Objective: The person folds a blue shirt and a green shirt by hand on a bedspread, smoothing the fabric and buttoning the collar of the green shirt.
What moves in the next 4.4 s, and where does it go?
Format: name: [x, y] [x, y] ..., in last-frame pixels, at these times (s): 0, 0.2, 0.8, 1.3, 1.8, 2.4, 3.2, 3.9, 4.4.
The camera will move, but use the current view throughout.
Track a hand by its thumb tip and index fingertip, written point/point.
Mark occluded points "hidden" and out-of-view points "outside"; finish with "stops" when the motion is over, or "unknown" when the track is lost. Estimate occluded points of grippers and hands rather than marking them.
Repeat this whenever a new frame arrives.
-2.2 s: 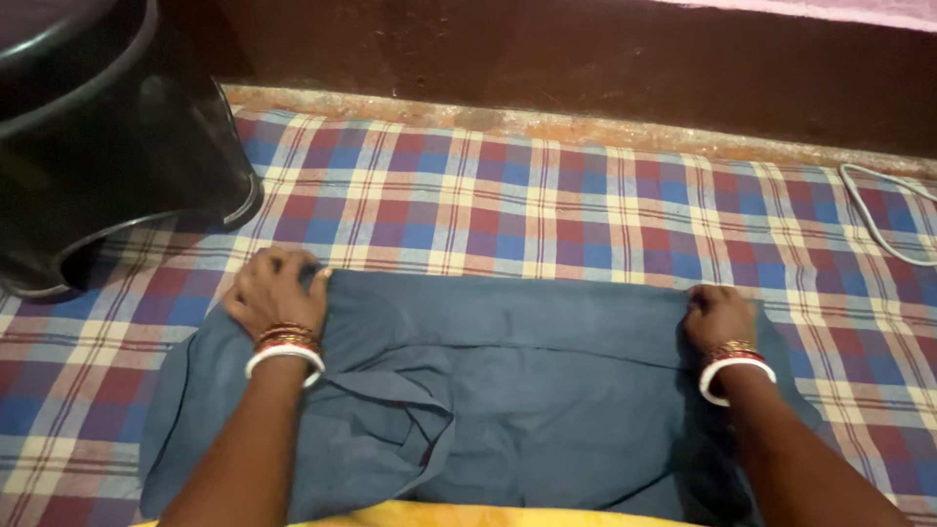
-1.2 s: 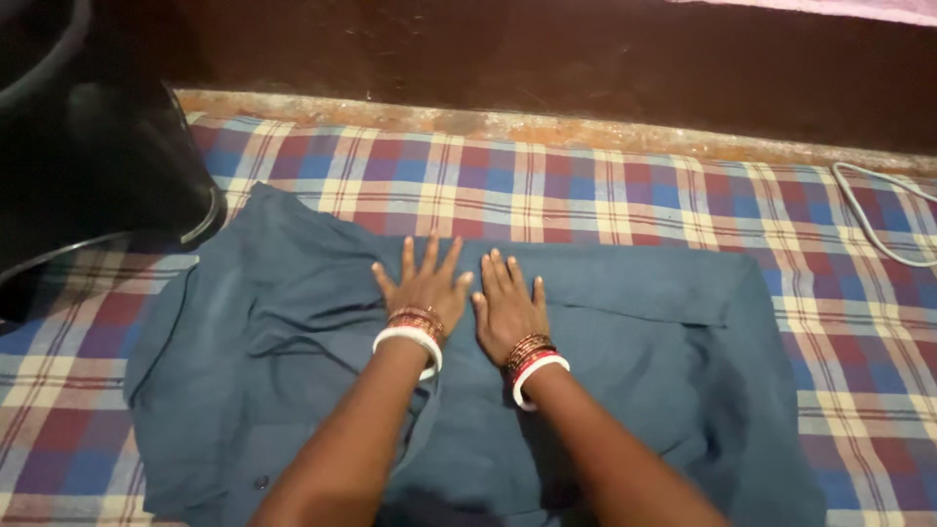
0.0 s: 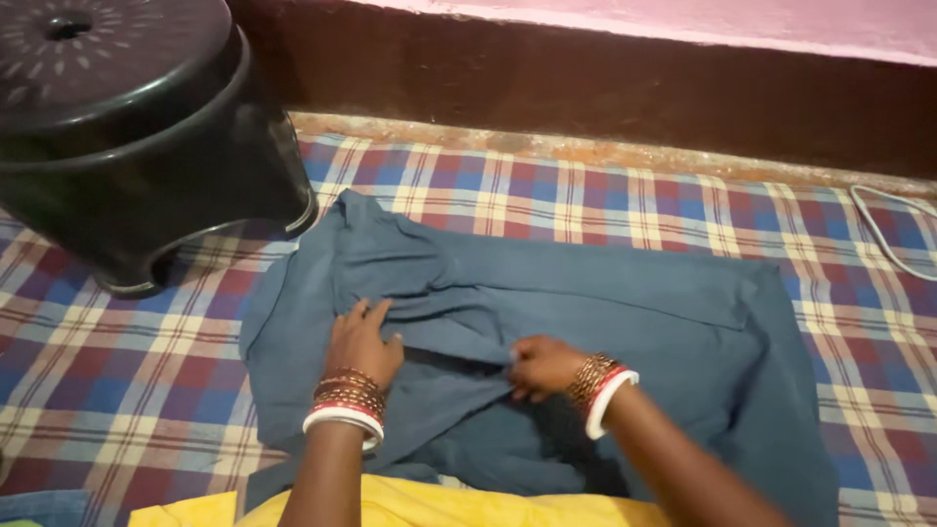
blue shirt: [527, 366] [532, 380] [535, 382] [515, 386] [526, 377] [517, 376] [529, 379] stops
left hand: [399, 327]/[385, 295] [387, 344]/[394, 286] [384, 300]/[381, 294] [396, 274]/[393, 266] [487, 311]/[487, 277] [458, 306]/[451, 274] [466, 313]/[452, 270] [396, 282]/[378, 266] [479, 316]/[470, 279]
right hand: [508, 372]/[511, 373] [566, 339]/[567, 337] [667, 321]/[665, 329] [703, 296]/[708, 304] [499, 318]/[501, 282] [685, 331]/[707, 312] [520, 319]/[528, 286] [547, 306]/[556, 276] [530, 300]/[546, 276]

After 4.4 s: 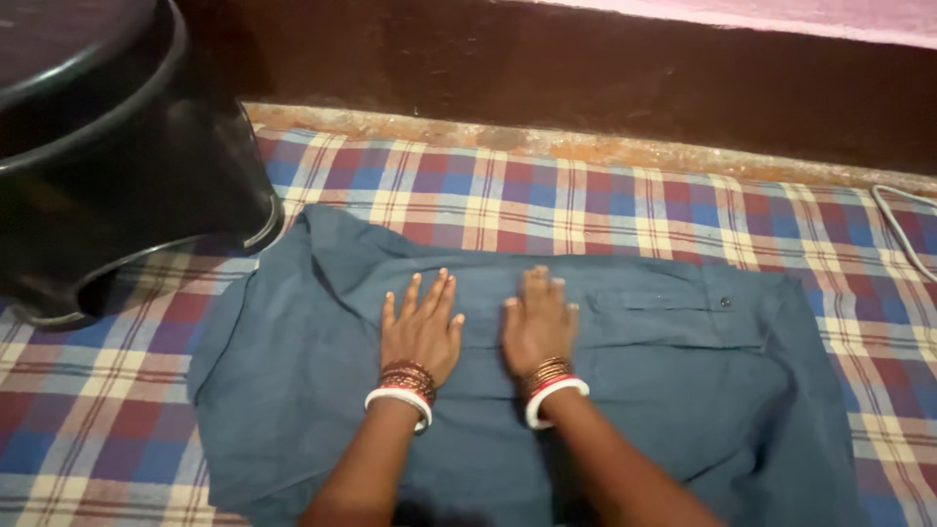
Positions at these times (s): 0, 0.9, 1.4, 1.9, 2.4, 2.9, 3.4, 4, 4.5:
blue shirt: [509, 388] [498, 376] [496, 375] [499, 366] [498, 364] [484, 368] [477, 361] [493, 368] [492, 360]
left hand: [457, 319]/[448, 277] [407, 308]/[375, 271] [441, 408]/[432, 357] [450, 497]/[424, 438] [440, 472]/[418, 435] [399, 442]/[385, 431] [432, 480]/[402, 447] [376, 493]/[362, 460] [336, 440]/[334, 418]
right hand: [514, 300]/[531, 273] [667, 303]/[700, 283] [603, 391]/[627, 354] [577, 501]/[572, 467] [599, 428]/[595, 429] [688, 422]/[688, 419] [726, 453]/[733, 450] [633, 478]/[642, 456] [644, 421]/[644, 409]

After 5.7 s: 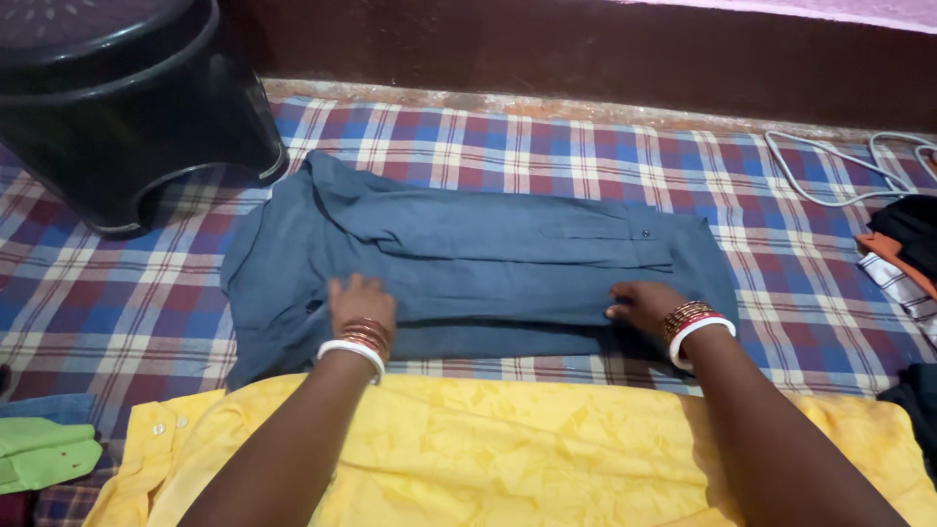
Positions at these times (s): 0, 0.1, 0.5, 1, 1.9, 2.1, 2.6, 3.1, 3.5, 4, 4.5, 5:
blue shirt: [476, 275] [476, 274] [481, 278] [479, 276] [468, 273] [467, 269] [462, 277] [485, 278] [493, 278] [499, 278] stops
left hand: [381, 310]/[384, 300] [363, 311]/[363, 298] [356, 269]/[362, 235] [464, 353]/[458, 296] [467, 348]/[503, 320] [470, 358]/[502, 329] [482, 338]/[487, 309] [489, 348]/[479, 297] [375, 330]/[342, 299] [451, 268]/[441, 269] [392, 280]/[367, 273] [474, 287]/[480, 283]
right hand: [607, 314]/[612, 300] [620, 307]/[625, 303] [627, 294]/[633, 283] [520, 337]/[521, 297] [719, 362]/[716, 352] [753, 348]/[755, 344] [691, 284]/[704, 289] [562, 354]/[546, 314] [599, 332]/[593, 314] [475, 346]/[474, 299] [548, 281]/[553, 269] [528, 302]/[526, 314]

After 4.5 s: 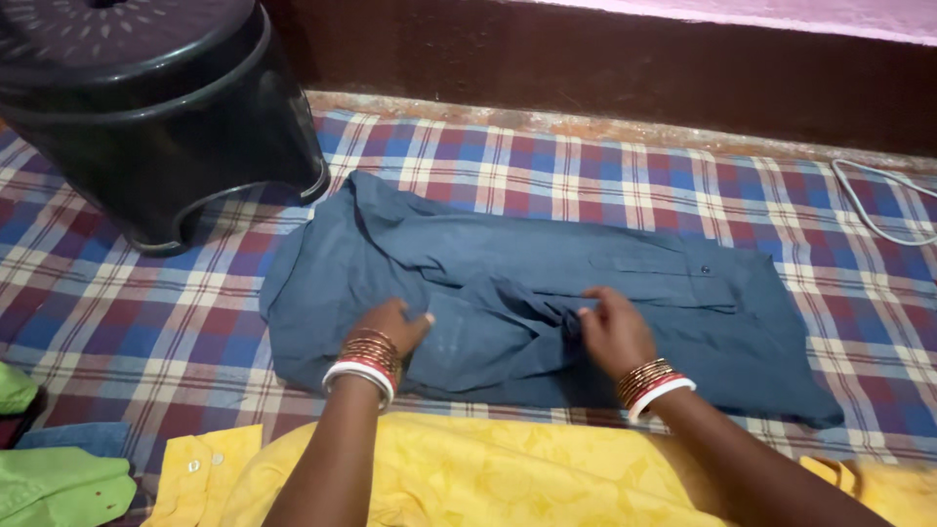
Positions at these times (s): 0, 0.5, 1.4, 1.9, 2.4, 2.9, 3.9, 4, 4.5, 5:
left hand: [423, 306]/[398, 298] [508, 319]/[513, 314] [375, 317]/[386, 320] [487, 340]/[496, 306] [480, 357]/[468, 305] [350, 349]/[345, 331] [442, 296]/[418, 265] [436, 291]/[405, 261] [487, 293]/[473, 256] [440, 274]/[409, 241]
right hand: [584, 313]/[589, 299] [562, 333]/[559, 344] [737, 311]/[751, 298] [569, 346]/[561, 308] [552, 365]/[553, 322] [568, 357]/[573, 315] [632, 314]/[656, 290] [641, 311]/[665, 291] [531, 306]/[547, 273] [542, 304]/[561, 270]

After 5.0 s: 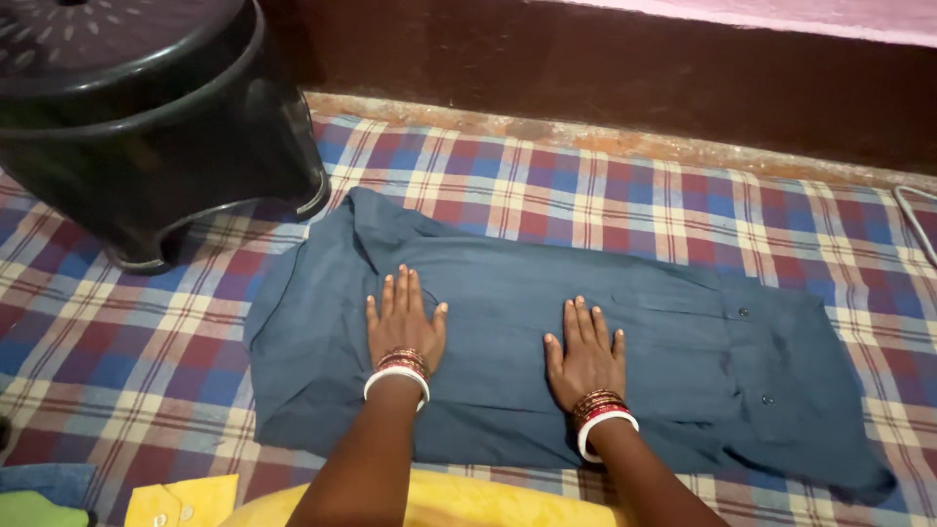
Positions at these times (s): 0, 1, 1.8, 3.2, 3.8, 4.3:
blue shirt: [553, 356] [528, 358] [532, 359] [531, 372] [537, 380] [524, 376]
left hand: [441, 303]/[409, 267] [505, 325]/[495, 284] [500, 309]/[483, 267] [322, 296]/[340, 285] [498, 296]/[491, 254] [464, 299]/[442, 267]
right hand: [550, 337]/[571, 300] [567, 328]/[580, 294] [665, 324]/[694, 296] [732, 342]/[720, 326] [519, 308]/[526, 278] [631, 320]/[651, 291]

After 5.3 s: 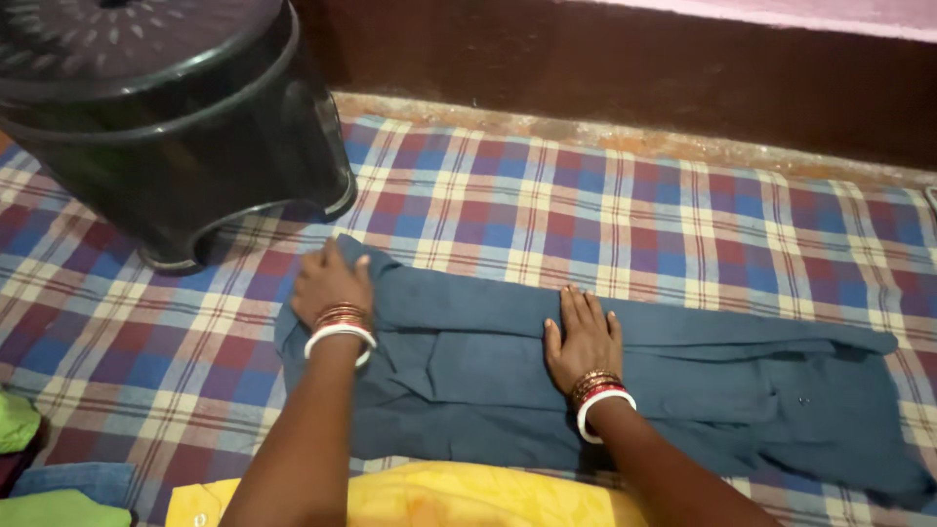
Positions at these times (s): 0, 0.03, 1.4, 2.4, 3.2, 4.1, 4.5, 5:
blue shirt: [578, 381] [578, 383] [540, 371] [530, 359] [549, 360] [552, 336] [556, 338] [544, 340]
left hand: [363, 261]/[331, 245] [361, 266]/[331, 253] [525, 318]/[506, 275] [496, 349]/[483, 308] [411, 438]/[407, 382] [357, 339]/[356, 333] [539, 390]/[549, 348] [541, 394]/[543, 346]
right hand: [551, 323]/[568, 286] [551, 323]/[567, 287] [770, 328]/[796, 309] [640, 364]/[656, 328] [684, 454]/[674, 421] [720, 361]/[710, 357] [715, 362]/[708, 350] [626, 363]/[641, 325]

